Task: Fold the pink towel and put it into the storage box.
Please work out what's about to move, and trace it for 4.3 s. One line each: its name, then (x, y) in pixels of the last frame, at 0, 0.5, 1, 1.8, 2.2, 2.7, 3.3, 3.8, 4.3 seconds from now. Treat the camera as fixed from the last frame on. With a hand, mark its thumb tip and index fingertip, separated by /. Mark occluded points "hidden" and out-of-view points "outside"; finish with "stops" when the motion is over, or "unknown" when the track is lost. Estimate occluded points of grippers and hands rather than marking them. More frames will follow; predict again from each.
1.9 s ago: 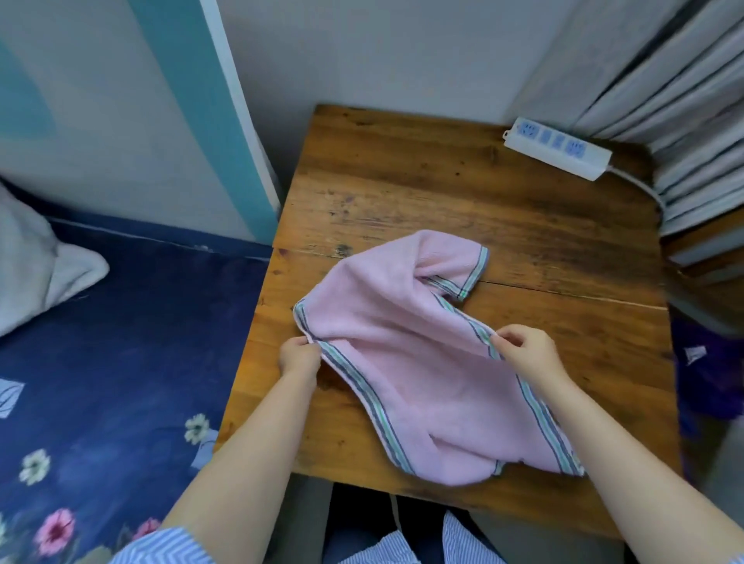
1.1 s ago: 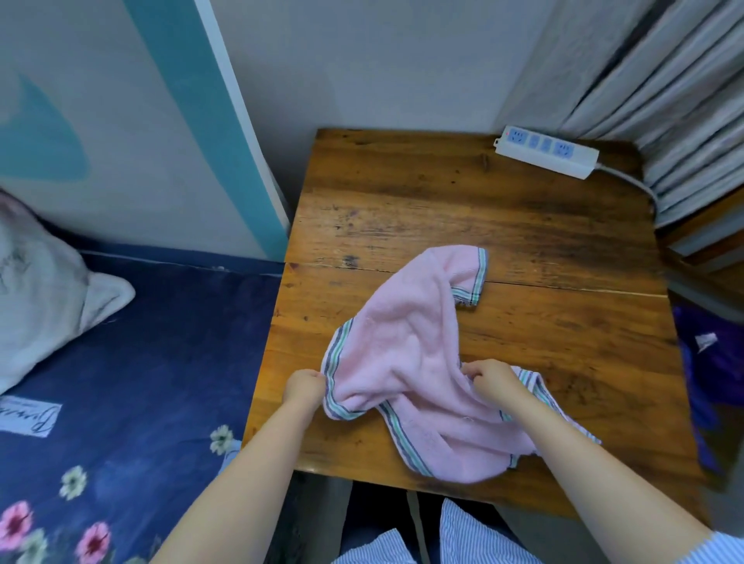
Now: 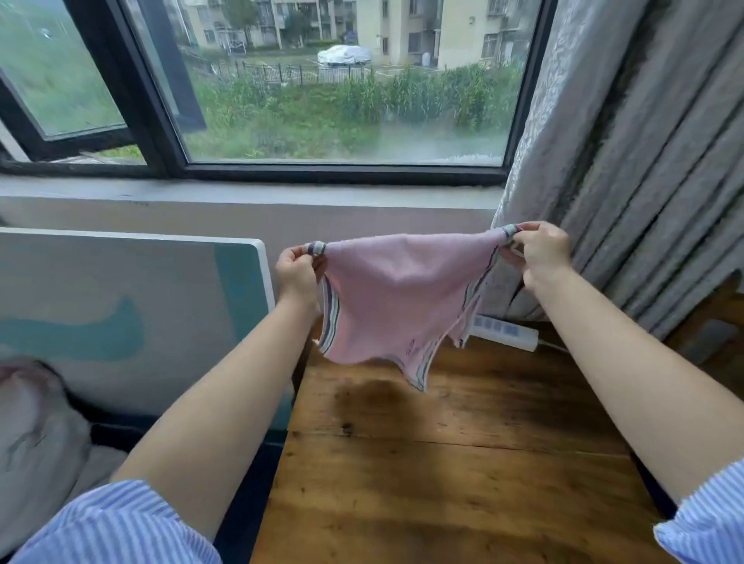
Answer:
pink towel with striped edges: (401, 297) (406, 431) (405, 510) (410, 518) (409, 503) (407, 492) (408, 484) (408, 480) (405, 490)
left hand: (306, 261)/(314, 251) (303, 471)/(302, 476) outside (345, 446)/(352, 432) (347, 439)/(349, 448) (331, 415)/(334, 421) (357, 418)/(360, 420) (347, 412)/(346, 414) (340, 412)/(339, 416)
right hand: (514, 247)/(513, 232) (509, 492)/(509, 491) outside (477, 450)/(471, 442) (469, 441)/(463, 444) (465, 408)/(464, 407) (463, 410)/(457, 406) (470, 409)/(471, 406) (466, 412)/(462, 416)

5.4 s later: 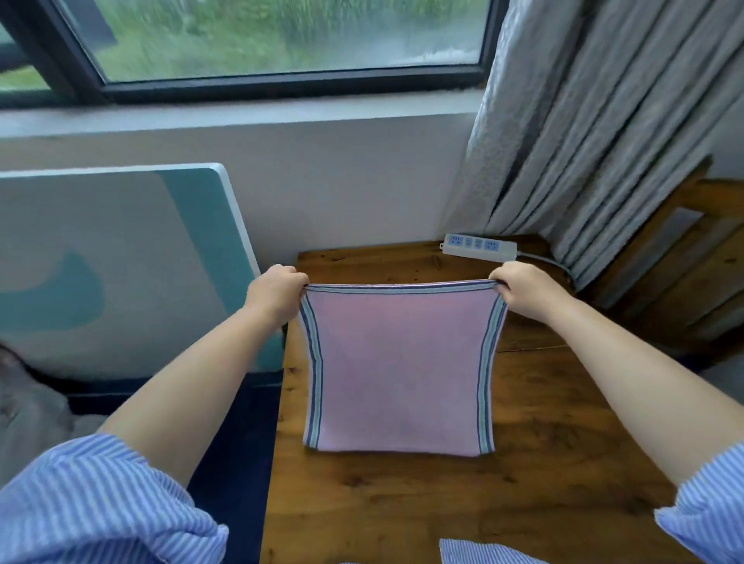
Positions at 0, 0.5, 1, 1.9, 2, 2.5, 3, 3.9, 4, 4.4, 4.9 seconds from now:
pink towel with striped edges: (400, 366) (417, 262) (401, 332) (398, 363) (398, 374) (401, 402) (404, 413) (404, 413) (404, 413) (404, 413) (404, 405)
left hand: (298, 283)/(302, 282) (273, 237)/(278, 234) (277, 245)/(289, 238) (310, 417)/(322, 413) (312, 445)/(323, 444) (311, 496)/(319, 500) (348, 353)/(342, 334) (335, 321)/(322, 303) (361, 343)/(349, 324) (343, 357)/(331, 339) (335, 326)/(334, 323)
right hand: (494, 284)/(487, 281) (584, 207)/(574, 195) (524, 241)/(512, 239) (510, 411)/(490, 403) (516, 439)/(496, 433) (484, 464)/(498, 470) (455, 326)/(470, 318) (420, 319)/(420, 311) (399, 356)/(401, 344) (465, 337)/(476, 320) (440, 313)/(442, 316)

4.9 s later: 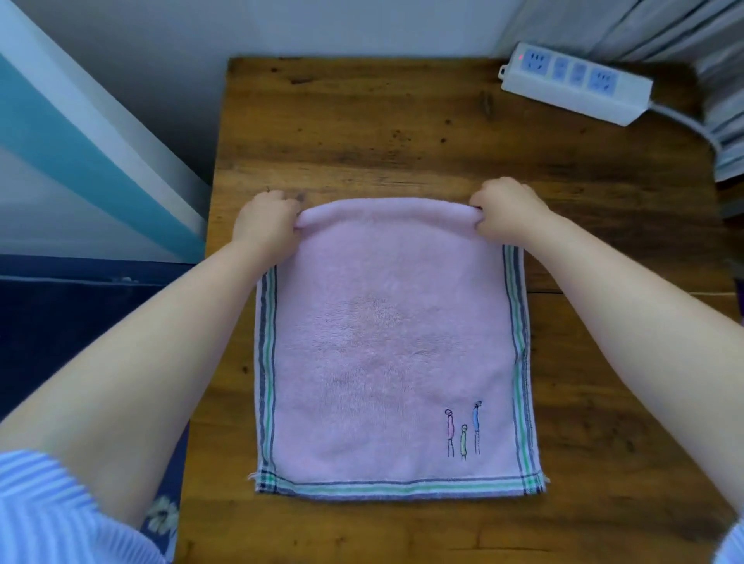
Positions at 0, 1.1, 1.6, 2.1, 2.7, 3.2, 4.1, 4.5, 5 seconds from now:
pink towel with striped edges: (395, 349) (400, 436) (396, 427) (395, 436) (395, 436) (395, 436) (477, 432) (524, 399) (572, 444)
left hand: (292, 219)/(293, 211) (266, 517)/(265, 491) (287, 532)/(272, 509) (343, 378)/(331, 336) (346, 453)/(324, 379) (345, 419)/(329, 374) (521, 320)/(510, 272) (560, 263)/(568, 242) (516, 326)/(532, 332)
right hand: (481, 214)/(485, 224) (543, 491)/(533, 490) (528, 516)/(522, 511) (380, 385)/(378, 340) (445, 454)/(458, 395) (504, 468)/(545, 434) (598, 384)/(591, 381) (655, 309)/(636, 305) (696, 407)/(675, 388)

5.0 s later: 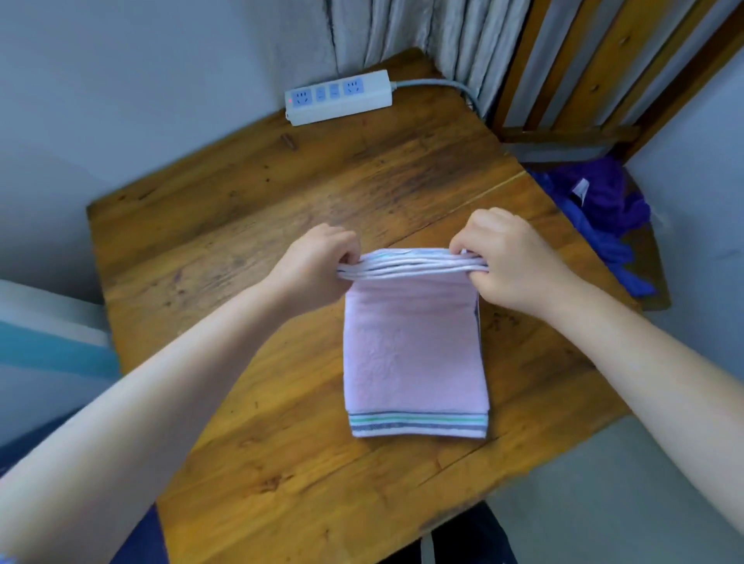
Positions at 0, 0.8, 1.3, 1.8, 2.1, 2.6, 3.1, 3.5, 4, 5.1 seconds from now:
pink towel with striped edges: (415, 337) (415, 370) (416, 375) (416, 375) (412, 383) (408, 390) outside hidden hidden outside
left hand: (334, 276)/(343, 274) (361, 438)/(362, 429) (380, 333)/(365, 300) (369, 341)/(333, 314) (357, 401)/(341, 398) (344, 435)/(339, 436) outside unknown
right hand: (472, 261)/(455, 256) (483, 453)/(464, 440) (401, 334)/(402, 297) (485, 320)/(505, 291) (380, 347)/(358, 320) (354, 379)/(318, 357) outside unknown

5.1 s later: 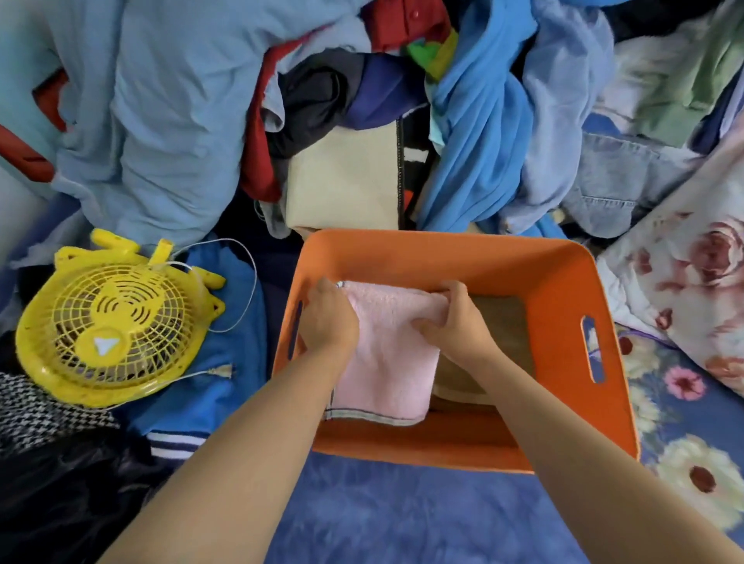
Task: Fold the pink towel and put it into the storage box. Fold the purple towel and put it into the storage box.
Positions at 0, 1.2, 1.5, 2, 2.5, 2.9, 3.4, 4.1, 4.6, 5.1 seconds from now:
left hand: (330, 291)/(319, 286) (372, 328)/(365, 299) (374, 325)/(367, 294) (352, 333)/(356, 308) unknown
right hand: (413, 318)/(436, 283) (388, 331)/(398, 300) (392, 334)/(399, 303) (442, 339)/(427, 295) unknown

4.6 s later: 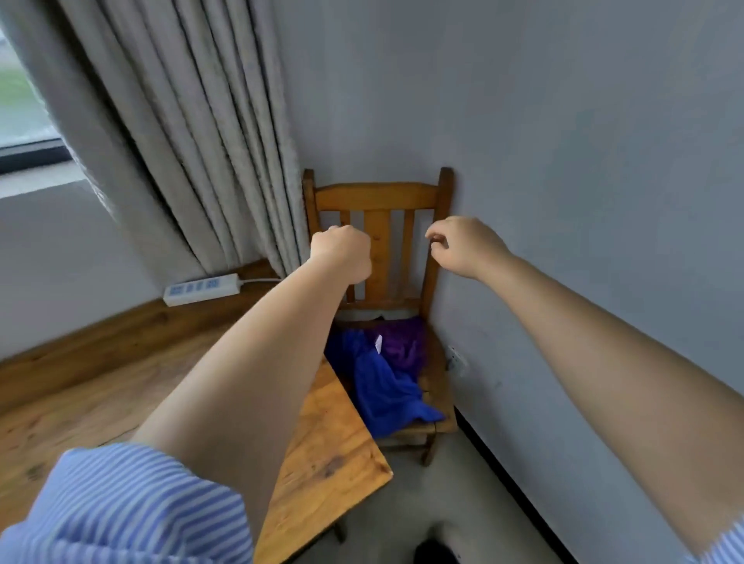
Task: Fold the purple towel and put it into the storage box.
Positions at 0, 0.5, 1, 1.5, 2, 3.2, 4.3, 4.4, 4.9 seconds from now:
purple towel: (401, 344) (401, 344) (401, 344) (401, 344) (409, 333) (370, 197) (34, 466) (34, 464) (83, 466)
left hand: (356, 251)/(353, 251) (384, 310)/(379, 307) (368, 368)/(362, 371) (389, 345)/(383, 334) (408, 335)/(408, 324) (300, 146)/(303, 160) outside outside outside
right hand: (436, 238)/(424, 230) (426, 293)/(419, 294) (400, 360)/(398, 345) (414, 356)/(413, 356) (436, 318)/(430, 315) (381, 124)/(375, 121) outside (5, 364)/outside (119, 449)/(105, 453)

